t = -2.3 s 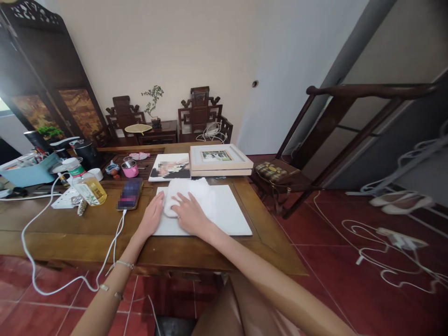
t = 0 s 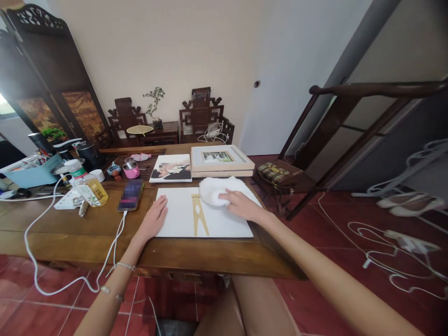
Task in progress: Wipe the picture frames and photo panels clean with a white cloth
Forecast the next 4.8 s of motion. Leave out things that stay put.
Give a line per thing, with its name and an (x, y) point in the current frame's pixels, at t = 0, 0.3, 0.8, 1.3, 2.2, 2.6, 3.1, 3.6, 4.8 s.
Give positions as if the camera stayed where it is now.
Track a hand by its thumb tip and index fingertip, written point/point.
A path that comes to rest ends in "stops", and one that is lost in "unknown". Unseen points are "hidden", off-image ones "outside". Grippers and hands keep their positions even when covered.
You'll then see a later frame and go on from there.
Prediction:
white cloth: (224, 192) (223, 194) (234, 216) (224, 194) (218, 190) (231, 226) (213, 195) (212, 231) (194, 194)
right hand: (232, 206)/(218, 204) (231, 208)/(217, 208) (248, 240)/(228, 238) (222, 206)/(211, 205) (214, 200)/(206, 201) (239, 247)/(227, 253) (203, 206)/(195, 204) (211, 262)/(197, 259) (185, 209)/(179, 204)

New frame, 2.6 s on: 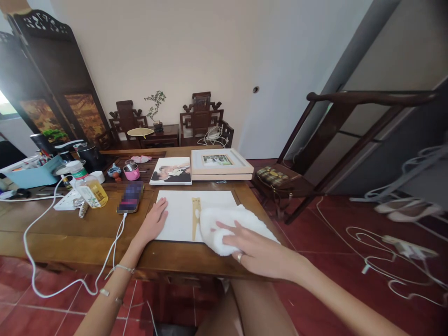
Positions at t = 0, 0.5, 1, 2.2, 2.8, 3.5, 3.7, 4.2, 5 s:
white cloth: (231, 229) (213, 197) (211, 234) (195, 196) (192, 223) (196, 233) (200, 211) (182, 222) (176, 194)
left hand: (168, 212)/(171, 203) (168, 213)/(170, 203) (169, 213)/(170, 203) (166, 211)/(170, 201) (165, 212)/(170, 202) (165, 212)/(171, 202) (166, 212)/(170, 202) (156, 200)/(160, 193) (167, 208)/(172, 202)
right hand: (238, 250)/(227, 256) (203, 208)/(195, 207) (210, 264)/(196, 261) (185, 211)/(179, 206) (185, 248)/(176, 241) (187, 263)/(177, 254) (193, 233)/(185, 228) (170, 244)/(162, 240) (161, 196)/(159, 194)

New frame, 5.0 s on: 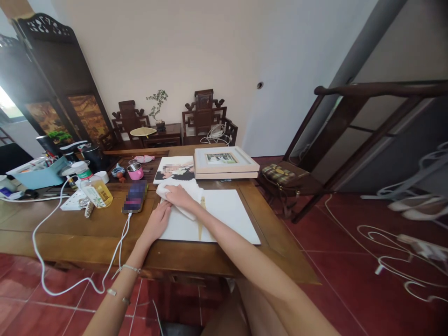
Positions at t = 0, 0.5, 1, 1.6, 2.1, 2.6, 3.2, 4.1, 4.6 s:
white cloth: (180, 193) (229, 193) (247, 238) (235, 207) (234, 210) (234, 224) (218, 192) (207, 195) (207, 233)
right hand: (165, 196)/(163, 193) (223, 194)/(216, 194) (258, 265)/(244, 267) (231, 227)/(222, 229) (236, 224)/(226, 226) (234, 248)/(224, 249) (205, 200)/(200, 199) (197, 208)/(191, 206) (204, 260)/(194, 258)

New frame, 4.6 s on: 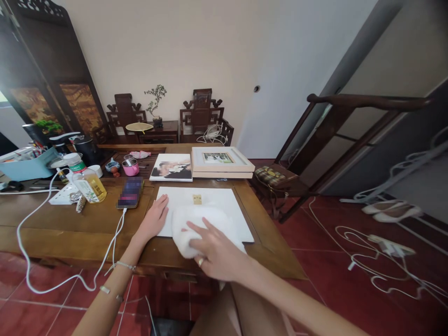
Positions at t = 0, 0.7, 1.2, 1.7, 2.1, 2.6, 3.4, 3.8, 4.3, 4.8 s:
white cloth: (204, 231) (199, 236) (189, 195) (208, 218) (182, 192) (218, 191) (228, 190) (240, 231) (224, 195) (238, 235)
right hand: (200, 257)/(190, 255) (191, 261)/(182, 258) (174, 210)/(171, 205) (201, 239)/(193, 238) (171, 192)/(167, 194) (211, 192)/(205, 189) (224, 195)/(217, 192) (248, 257)/(235, 257) (224, 201)/(216, 198) (247, 261)/(236, 266)

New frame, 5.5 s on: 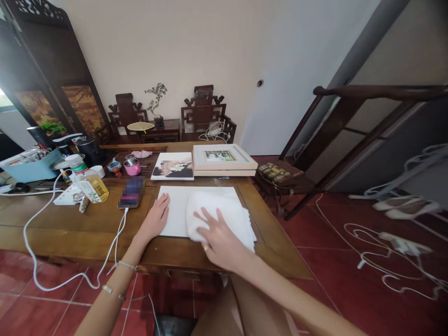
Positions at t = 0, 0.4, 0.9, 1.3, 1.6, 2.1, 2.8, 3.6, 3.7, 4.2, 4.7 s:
white cloth: (217, 218) (210, 210) (205, 215) (201, 208) (194, 195) (199, 202) (201, 220) (203, 188) (215, 188) (241, 235) (228, 190)
right hand: (207, 243)/(196, 239) (210, 224)/(200, 226) (195, 232)/(186, 230) (199, 224)/(192, 225) (182, 208)/(177, 205) (189, 217)/(184, 215) (201, 238)/(194, 241) (194, 188)/(191, 189) (207, 189)/(201, 190) (253, 262)/(237, 260) (222, 195)/(214, 192)

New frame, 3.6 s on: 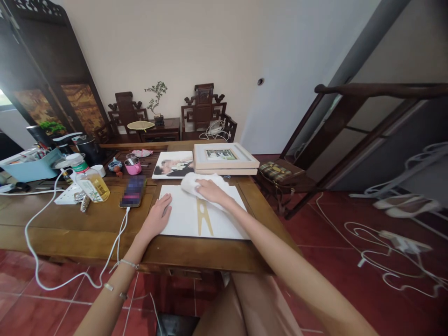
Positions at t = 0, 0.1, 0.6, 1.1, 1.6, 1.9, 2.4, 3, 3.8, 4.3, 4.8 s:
white cloth: (204, 187) (216, 187) (243, 234) (230, 189) (223, 191) (220, 193) (218, 218) (209, 220) (198, 219) (200, 198) (187, 220)
left hand: (171, 207)/(175, 198) (171, 207)/(175, 198) (172, 207)/(176, 198) (171, 206)/(175, 198) (172, 206)/(176, 199) (172, 206)/(175, 198) (172, 206)/(175, 198) (172, 206)/(174, 196) (170, 206)/(175, 197) (172, 205)/(175, 197) (162, 197)/(166, 188)
right hand: (196, 187)/(192, 188) (209, 188)/(203, 189) (256, 261)/(240, 259) (224, 193)/(216, 191) unknown

